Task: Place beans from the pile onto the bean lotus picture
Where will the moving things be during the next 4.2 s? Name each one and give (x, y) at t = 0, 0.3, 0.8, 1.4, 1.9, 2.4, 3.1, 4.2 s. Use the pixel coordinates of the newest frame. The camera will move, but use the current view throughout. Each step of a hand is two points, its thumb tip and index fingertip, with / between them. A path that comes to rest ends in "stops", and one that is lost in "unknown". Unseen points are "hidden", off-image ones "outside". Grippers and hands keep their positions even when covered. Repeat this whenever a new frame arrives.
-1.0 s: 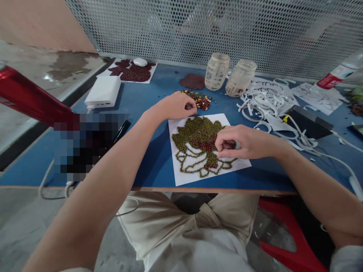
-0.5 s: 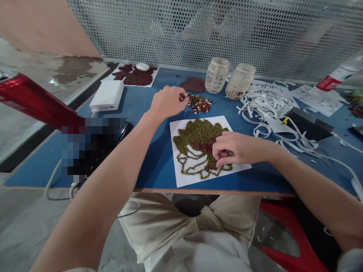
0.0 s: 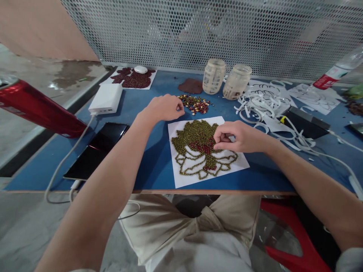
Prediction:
small bean: hidden (215, 114) (221, 115) (225, 126) (225, 127) (229, 122) (214, 163) hidden
left hand: (183, 113)/(182, 113) (216, 116)/(210, 120) (222, 114)/(218, 118) (200, 110)/(197, 115) (197, 111)/(194, 115) (195, 112)/(193, 116) (196, 113)/(193, 116) (194, 109)/(192, 112)
right hand: (213, 148)/(221, 145) (215, 123)/(218, 119) (223, 115)/(221, 117) (228, 126)/(225, 129) (226, 127)/(225, 129) (231, 126)/(230, 127) (217, 162)/(219, 171) (215, 146)/(221, 144)

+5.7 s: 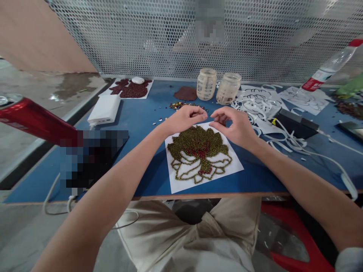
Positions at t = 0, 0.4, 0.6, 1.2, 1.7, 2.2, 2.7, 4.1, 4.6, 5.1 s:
small bean: (206, 116) (210, 120) (212, 121) (214, 123) (213, 125) (215, 125) (212, 166) (211, 163) (210, 166) hidden
left hand: (209, 118)/(204, 123) (211, 119)/(209, 124) (203, 119)/(203, 124) (188, 115)/(189, 117) stops
right hand: (209, 125)/(211, 120) (209, 122)/(210, 122) (213, 121)/(213, 124) (216, 125)/(215, 127) (215, 126)/(214, 127) (217, 126)/(218, 127) (216, 166)/(218, 169) (210, 166)/(215, 164) (209, 169)/(215, 163) (208, 170)/(215, 162)

